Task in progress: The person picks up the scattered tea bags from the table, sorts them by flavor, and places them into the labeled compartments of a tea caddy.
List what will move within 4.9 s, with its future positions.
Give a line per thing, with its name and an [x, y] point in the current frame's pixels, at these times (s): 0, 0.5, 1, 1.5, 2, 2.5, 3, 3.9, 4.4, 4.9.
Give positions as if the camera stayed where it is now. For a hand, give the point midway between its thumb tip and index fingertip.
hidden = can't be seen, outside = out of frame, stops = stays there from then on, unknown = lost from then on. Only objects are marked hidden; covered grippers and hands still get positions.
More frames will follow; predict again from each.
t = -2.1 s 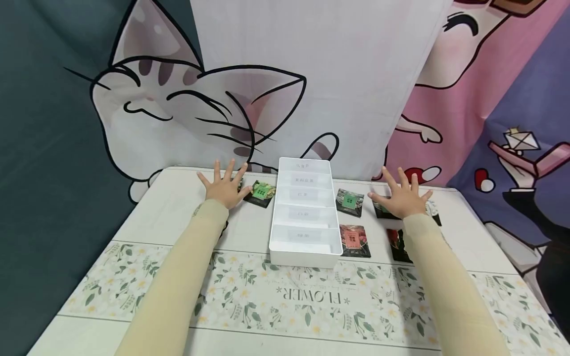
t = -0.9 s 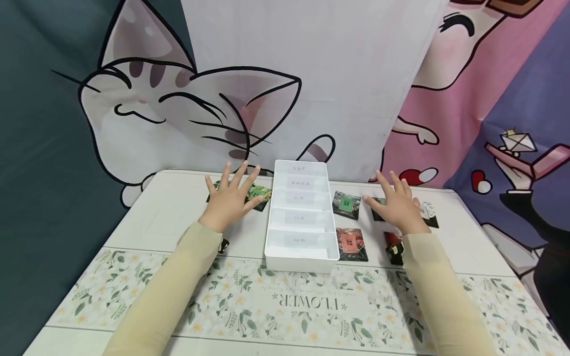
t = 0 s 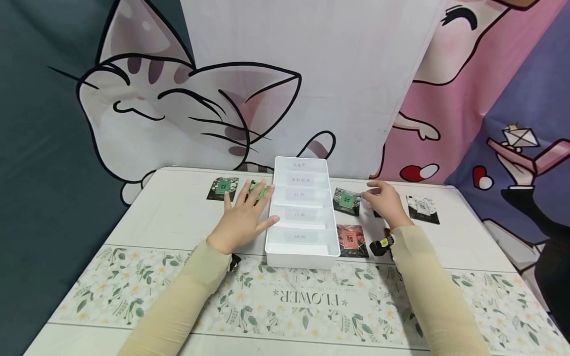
green tea bag sachet: [346, 202] [346, 202] [346, 202] [346, 201] [347, 200] [346, 199] [346, 199] [350, 195] stops
right hand: [366, 188] [363, 197] [359, 198] [357, 199] [357, 197] [357, 196] [357, 195] [364, 192] [363, 190] [365, 188]

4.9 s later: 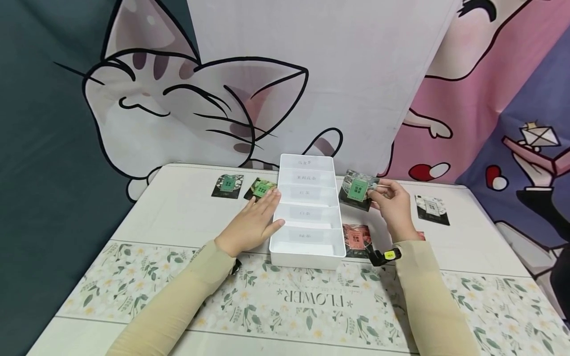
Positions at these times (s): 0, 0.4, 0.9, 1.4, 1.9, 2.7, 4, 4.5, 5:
green tea bag sachet: [358, 190] [359, 186] [360, 185] [353, 185] [345, 190] [334, 205] [310, 227] [307, 231] [305, 234]
right hand: [373, 187] [376, 182] [376, 180] [370, 181] [363, 187] [352, 199] [325, 223] [320, 229] [318, 233]

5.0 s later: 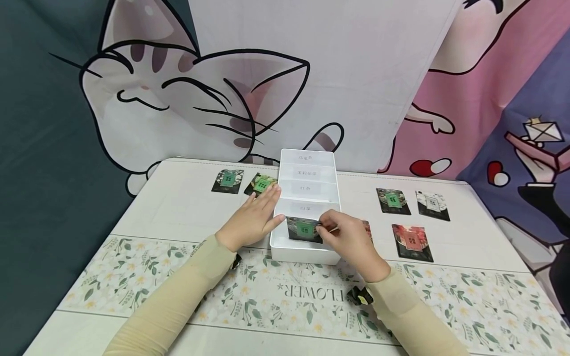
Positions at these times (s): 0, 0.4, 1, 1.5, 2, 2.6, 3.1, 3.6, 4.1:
right hand: [318, 229] [324, 225] [329, 222] [348, 210] [364, 198] [381, 190] [391, 188] [394, 190] [401, 194]

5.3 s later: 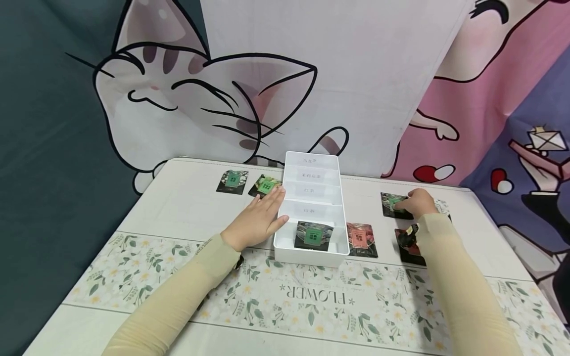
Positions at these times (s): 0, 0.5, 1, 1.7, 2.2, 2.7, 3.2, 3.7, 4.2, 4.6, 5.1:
green tea bag sachet: [396, 206] [395, 205] [394, 204] [391, 201] [389, 200] [388, 196] [383, 190] [381, 188] [377, 186] [370, 189] [361, 195]
right hand: [404, 202] [403, 202] [402, 199] [401, 195] [401, 194] [401, 191] [398, 187] [395, 184] [391, 183] [384, 185] [378, 193]

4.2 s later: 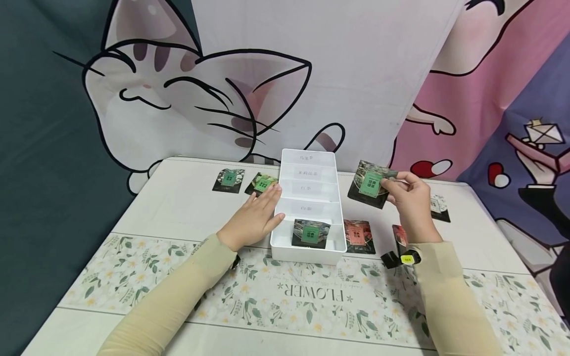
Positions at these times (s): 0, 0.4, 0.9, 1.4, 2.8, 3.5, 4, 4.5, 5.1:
green tea bag sachet: [371, 184] [364, 187] [356, 193] [342, 202] [317, 227] [310, 234] stops
right hand: [388, 180] [380, 182] [374, 189] [357, 199] [328, 218] [318, 230] [318, 229] [315, 230] [324, 225]

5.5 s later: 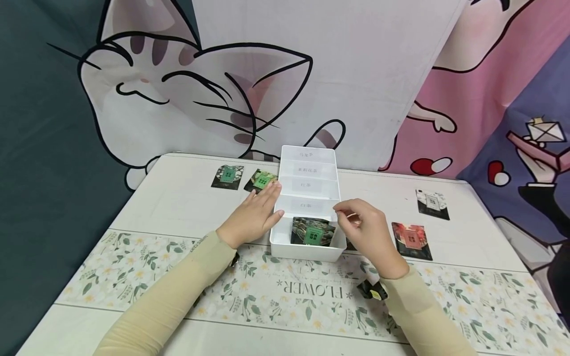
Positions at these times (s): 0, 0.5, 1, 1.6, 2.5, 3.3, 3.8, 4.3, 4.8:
right hand: [337, 212] [352, 203] [360, 201] [377, 196] [409, 188] [430, 189] [440, 192] [445, 197] [442, 202]

